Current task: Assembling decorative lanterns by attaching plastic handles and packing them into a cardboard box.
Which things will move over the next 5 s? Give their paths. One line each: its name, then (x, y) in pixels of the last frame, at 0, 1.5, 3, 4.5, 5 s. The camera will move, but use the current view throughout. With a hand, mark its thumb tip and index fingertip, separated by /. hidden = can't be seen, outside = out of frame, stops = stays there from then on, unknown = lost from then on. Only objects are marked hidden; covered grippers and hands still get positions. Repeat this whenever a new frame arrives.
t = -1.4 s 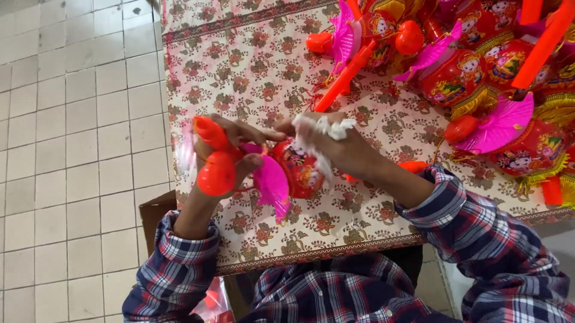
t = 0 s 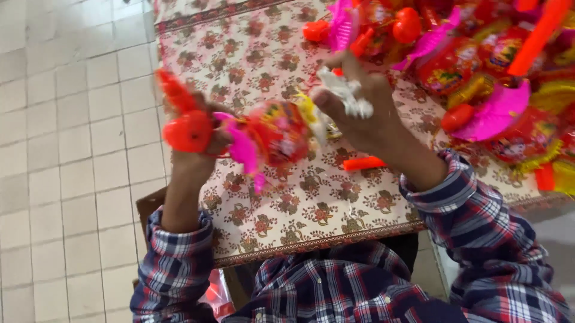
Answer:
red lantern with pink roof: (268, 136) (290, 86) (152, 167) (205, 223) (112, 270)
white cloth rag: (340, 95) (265, 119) stops
left hand: (229, 130)/(211, 103) (195, 94)/(180, 62) (116, 192)/(89, 161) (208, 225)/(204, 227) (96, 261)/(108, 269)
right hand: (319, 96)/(322, 76) (306, 101)/(304, 67) (176, 184)/(194, 152) (213, 228)/(212, 223) (120, 290)/(129, 282)

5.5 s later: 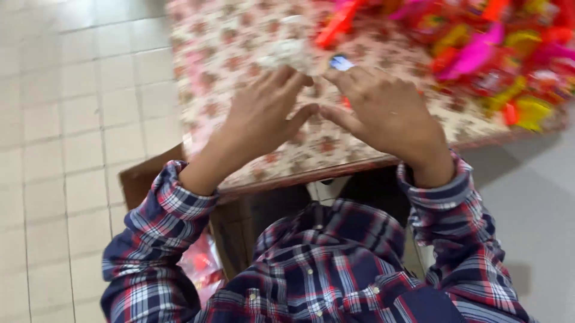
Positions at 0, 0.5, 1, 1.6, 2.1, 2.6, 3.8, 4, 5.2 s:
red lantern with pink roof: (487, 70) (487, 70) (533, 50) (541, 1) (374, 84) (419, 53) (427, 53) stops
orange plastic handle tube: (346, 102) hidden hidden (360, 49) (273, 115) (322, 98) (319, 76) (315, 70) (317, 85)
left hand: (317, 107)/(308, 85) (452, 89)/(463, 50) (445, 92)/(440, 43) (375, 50)/(366, 63) (273, 112)/(279, 124) (323, 103)/(325, 93) (329, 91)/(317, 64) (321, 74)/(315, 65) (314, 79)/(312, 101)
right hand: (322, 113)/(326, 74) (469, 91)/(521, 46) (508, 79)/outside (542, 27)/outside (383, 64)/(365, 61) (426, 63)/(413, 27) (332, 74)/(335, 52) (335, 67)/(339, 46) (332, 70)/(332, 57)

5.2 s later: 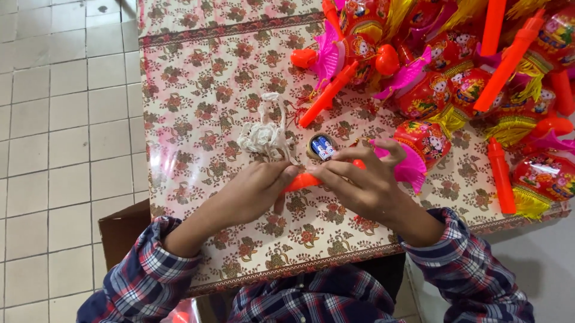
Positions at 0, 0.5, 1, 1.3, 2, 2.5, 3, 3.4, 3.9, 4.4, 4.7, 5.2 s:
orange plastic handle tube: (298, 181) (255, 149) (264, 157) (285, 175) (288, 172) (295, 171) (300, 182) (270, 172) (301, 182) (303, 184) (305, 184) (308, 180)
blue and white batteries: (323, 148) (323, 148) (323, 148) (320, 147) (319, 175) (324, 178) (314, 183) (312, 183) (310, 183) hidden hidden hidden
left hand: (295, 173)/(295, 190) (238, 150)/(267, 152) (254, 165)/(276, 158) (290, 184)/(297, 171) (305, 187)/(300, 166) (306, 184)/(303, 167) (312, 194)/(310, 179) (288, 177)/(271, 184) (309, 192)/(308, 173) (304, 187)/(305, 185) (307, 190)/(305, 189) (307, 187)/(311, 169)
right hand: (311, 179)/(311, 170) (320, 187)/(320, 174) (320, 170)/(324, 152) (327, 161)/(324, 150) (321, 178)/(321, 163) (332, 185)/(333, 173) (313, 189)/(313, 186) (313, 196)/(312, 180) (310, 190)/(309, 175) (316, 187)/(312, 183) (312, 189)/(310, 186) (314, 187)/(314, 175)

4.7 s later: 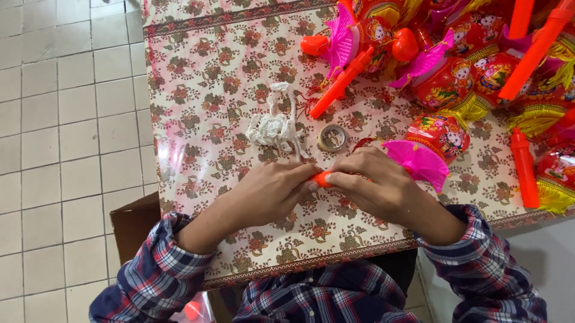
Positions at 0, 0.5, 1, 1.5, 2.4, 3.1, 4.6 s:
orange plastic handle tube: (318, 179) (321, 174) (318, 170) (319, 170) (314, 168) (312, 168) (321, 170)
left hand: (319, 184)/(317, 183) (320, 181)/(324, 162) (314, 177)/(318, 156) (318, 176)/(323, 152) (325, 185)/(313, 157) (313, 177)/(302, 168) (317, 177)/(309, 161)
right hand: (326, 183)/(324, 181) (327, 181)/(328, 169) (332, 180)/(336, 163) (337, 176)/(341, 161) (337, 173)/(340, 160) (340, 173)/(340, 164) (336, 192)/(330, 155)

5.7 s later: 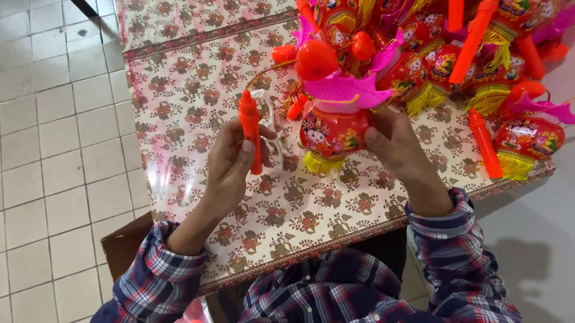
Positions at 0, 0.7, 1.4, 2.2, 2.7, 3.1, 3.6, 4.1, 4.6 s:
red lantern with pink roof: (334, 124) (328, 124) (318, 122) (226, 118) (253, 122) (274, 132) (280, 130) (271, 127) (262, 124)
white cloth rag: (268, 121) (268, 121) (268, 121) (282, 121) (290, 121) (289, 126) (305, 130) (297, 128) (287, 130)
orange plastic handle tube: (252, 135) (249, 134) (242, 136) (176, 121) (207, 128) (225, 134) (230, 135) (223, 134) (216, 133)
left hand: (249, 142)/(260, 118) (244, 138)/(256, 133) (253, 144)/(263, 133) (203, 117)/(188, 108) (242, 123)/(224, 118) (260, 137)/(238, 125) (271, 143)/(246, 128) (257, 137)/(240, 128) (239, 131)/(229, 126)
right hand: (363, 132)/(349, 108) (359, 127)/(341, 104) (335, 135)/(327, 104) (265, 158)/(255, 146) (293, 125)/(298, 112) (283, 139)/(289, 129) (306, 131)/(303, 97) (300, 140)/(296, 98) (279, 149)/(280, 95)

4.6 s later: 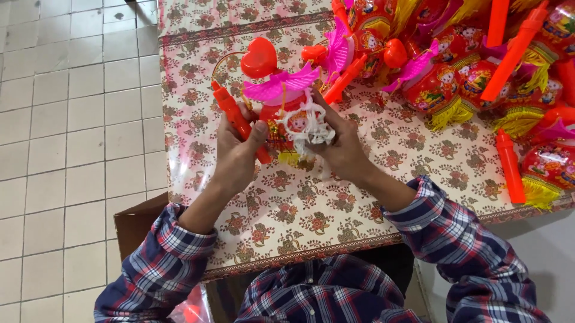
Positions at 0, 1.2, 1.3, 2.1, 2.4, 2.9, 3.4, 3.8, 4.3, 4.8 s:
red lantern with pink roof: (286, 118) (288, 134) (289, 134) (289, 140) (283, 142) (293, 152) (296, 140) (289, 145) (302, 176) (269, 138)
white cloth rag: (310, 127) (323, 136) (318, 138) (324, 132) (324, 135) (332, 142) (328, 127) (326, 136) (322, 152) (341, 109)
orange plastic handle tube: (239, 122) (244, 116) (240, 113) (241, 108) (239, 104) (249, 115) (244, 108) (234, 103) (250, 142) (216, 100)
left hand: (262, 123)/(252, 118) (281, 136)/(275, 114) (277, 135)/(270, 110) (277, 141)/(265, 106) (274, 144)/(279, 147) (278, 154)/(279, 135) (293, 141)/(285, 125) (267, 145)/(276, 132) (286, 171)/(267, 158) (241, 135)/(244, 116)
right hand: (297, 145)/(306, 92) (307, 143)/(306, 108) (306, 146)/(307, 108) (320, 135)/(304, 124) (326, 133)/(308, 138) (321, 132)/(314, 112) (333, 127)/(321, 122) (321, 137)/(317, 117) (319, 136)/(303, 140) (335, 111)/(321, 103)

